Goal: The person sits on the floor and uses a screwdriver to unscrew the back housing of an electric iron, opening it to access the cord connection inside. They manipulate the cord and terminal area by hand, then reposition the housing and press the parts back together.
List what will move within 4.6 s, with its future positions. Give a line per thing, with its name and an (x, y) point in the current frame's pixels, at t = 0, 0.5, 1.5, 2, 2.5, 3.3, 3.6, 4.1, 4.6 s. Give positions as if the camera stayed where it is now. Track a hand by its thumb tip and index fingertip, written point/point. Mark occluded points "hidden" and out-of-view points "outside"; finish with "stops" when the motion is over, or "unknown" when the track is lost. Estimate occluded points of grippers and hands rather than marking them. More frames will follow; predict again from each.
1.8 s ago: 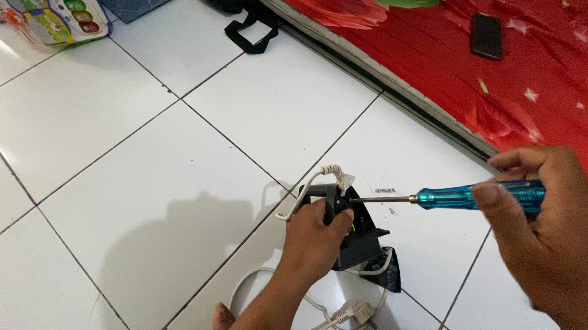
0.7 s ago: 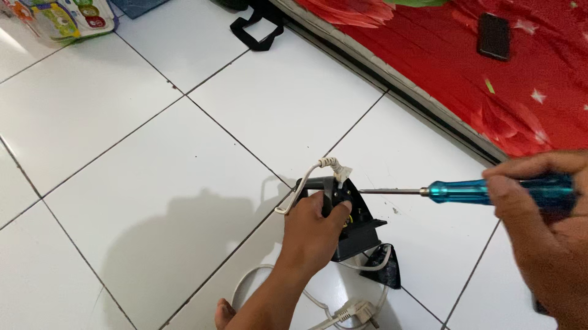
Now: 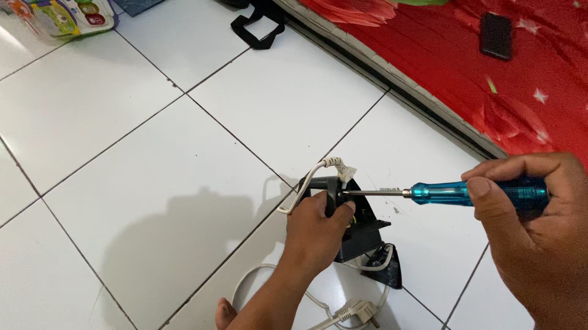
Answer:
blue-handled screwdriver: (445, 193) (440, 201) (437, 207) (429, 198) (430, 197) (430, 204) (431, 200) (432, 198) (434, 196)
right hand: (480, 178)/(501, 169) (469, 183)/(490, 184) (459, 214)/(466, 201) (457, 201)/(467, 181) (443, 197)/(468, 167) (439, 211)/(455, 178) (469, 198)/(485, 192) (472, 185)/(484, 175) (466, 191)/(493, 159)

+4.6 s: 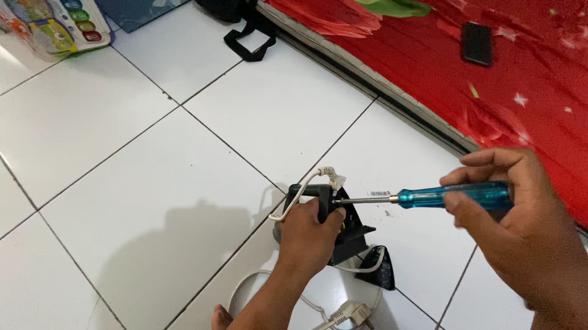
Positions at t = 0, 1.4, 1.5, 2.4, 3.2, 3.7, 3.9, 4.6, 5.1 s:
blue-handled screwdriver: (423, 198) (431, 192) (429, 193) (444, 170) (420, 210) (403, 201) (382, 190) stops
small black plastic cord clamp: (337, 203) (337, 203) (337, 203) (337, 203) (337, 203) (337, 203) (326, 194) (333, 190) (350, 186)
left hand: (341, 212)/(336, 228) (341, 207)/(334, 225) (340, 208)/(333, 226) (335, 204)/(332, 219) (334, 201)/(336, 210) (339, 201)/(342, 209) (341, 199)/(345, 206) (333, 208)/(341, 211) (330, 207)/(338, 211)
right hand: (453, 192)/(477, 161) (458, 185)/(477, 171) (459, 184)/(479, 175) (506, 172)/(510, 167) (426, 239)/(428, 226) (394, 193)/(399, 185) (347, 204)/(346, 202) (345, 199)/(351, 192) (367, 199)/(369, 193)

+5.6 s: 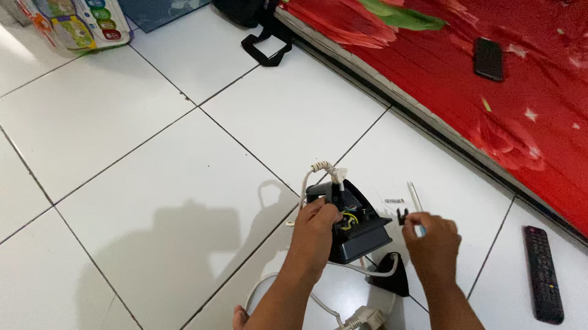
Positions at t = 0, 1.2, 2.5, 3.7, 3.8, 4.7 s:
black electric iron with white cord: (348, 223) (361, 230) (359, 228) (359, 243) (358, 246) (352, 245)
small black plastic cord clamp: (402, 216) (391, 228) stops
left hand: (336, 213)/(338, 219) (357, 214)/(360, 226) (358, 213)/(360, 217) (354, 214)/(350, 240) (350, 214)/(352, 238) (341, 208)/(345, 235)
right hand: (406, 225)/(410, 222) (346, 180)/(358, 179) (349, 179)/(347, 188) (339, 197)/(346, 204) (342, 197)/(348, 205) (347, 201)/(342, 203)

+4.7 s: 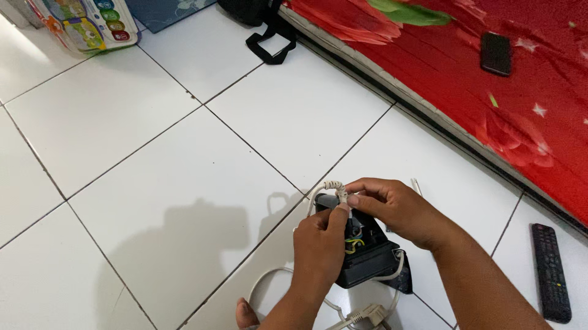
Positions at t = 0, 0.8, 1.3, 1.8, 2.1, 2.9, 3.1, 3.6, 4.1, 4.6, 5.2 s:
small black plastic cord clamp: (393, 224) (393, 224) (393, 224) (393, 224) (394, 223) (398, 202) (394, 188) (348, 219) (352, 215) (348, 214) (347, 214)
left hand: (343, 205)/(348, 231) (331, 197)/(336, 195) (334, 203)/(340, 202) (329, 195)/(338, 194) (327, 194)/(337, 192) (322, 195)/(332, 194) (330, 196)/(339, 193) (338, 199)/(345, 198) (337, 198)/(346, 196) (330, 199)/(337, 195) (327, 198)/(332, 196)
right hand: (350, 197)/(345, 200) (338, 194)/(337, 201) (347, 200)/(351, 206) (426, 222)/(426, 217) (383, 233)/(405, 225) (391, 209)/(405, 200) (391, 199)/(402, 182) (352, 238)/(363, 218) (343, 230)/(362, 206) (342, 226)/(358, 222) (341, 227)/(357, 219)

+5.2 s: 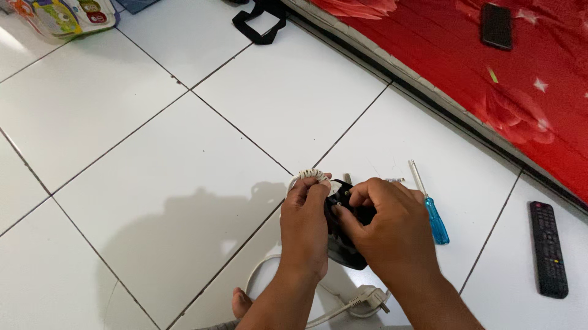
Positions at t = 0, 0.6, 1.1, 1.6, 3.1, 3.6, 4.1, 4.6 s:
small black plastic cord clamp: (340, 199) (339, 198) (341, 196) (340, 199) (344, 199) (347, 200) (339, 200) (353, 218)
right hand: (337, 212)/(353, 204) (337, 210)/(353, 204) (339, 207)/(360, 214) (337, 214)/(356, 205) (341, 211)/(362, 213) (341, 212)/(367, 215) (344, 212)/(354, 204) (369, 203)/(358, 189)

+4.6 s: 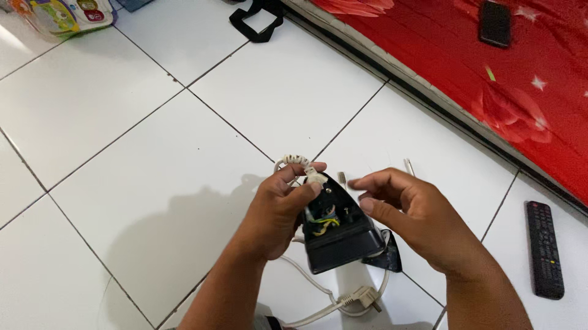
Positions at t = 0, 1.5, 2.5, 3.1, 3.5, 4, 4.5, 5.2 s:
black electric iron with white cord: (334, 225) (365, 235) (370, 236) (364, 244) (362, 246) (361, 244) (366, 253) (367, 256)
small black plastic cord clamp: (346, 216) (356, 207) (360, 209) (353, 214) (350, 215) (352, 213) (359, 224) (357, 227)
left hand: (316, 185)/(323, 170) (331, 188)/(350, 189) (363, 217)/(346, 189) (367, 223)/(340, 197) (363, 227)/(342, 197) (360, 224)/(336, 193) (367, 233)/(340, 199) (368, 232)/(344, 199)
right hand: (362, 201)/(352, 188) (366, 209)/(361, 207) (371, 209)/(368, 208) (361, 220)/(362, 207) (359, 219)/(356, 207) (369, 203)/(357, 199) (358, 204)/(358, 206) (357, 221)/(359, 206)

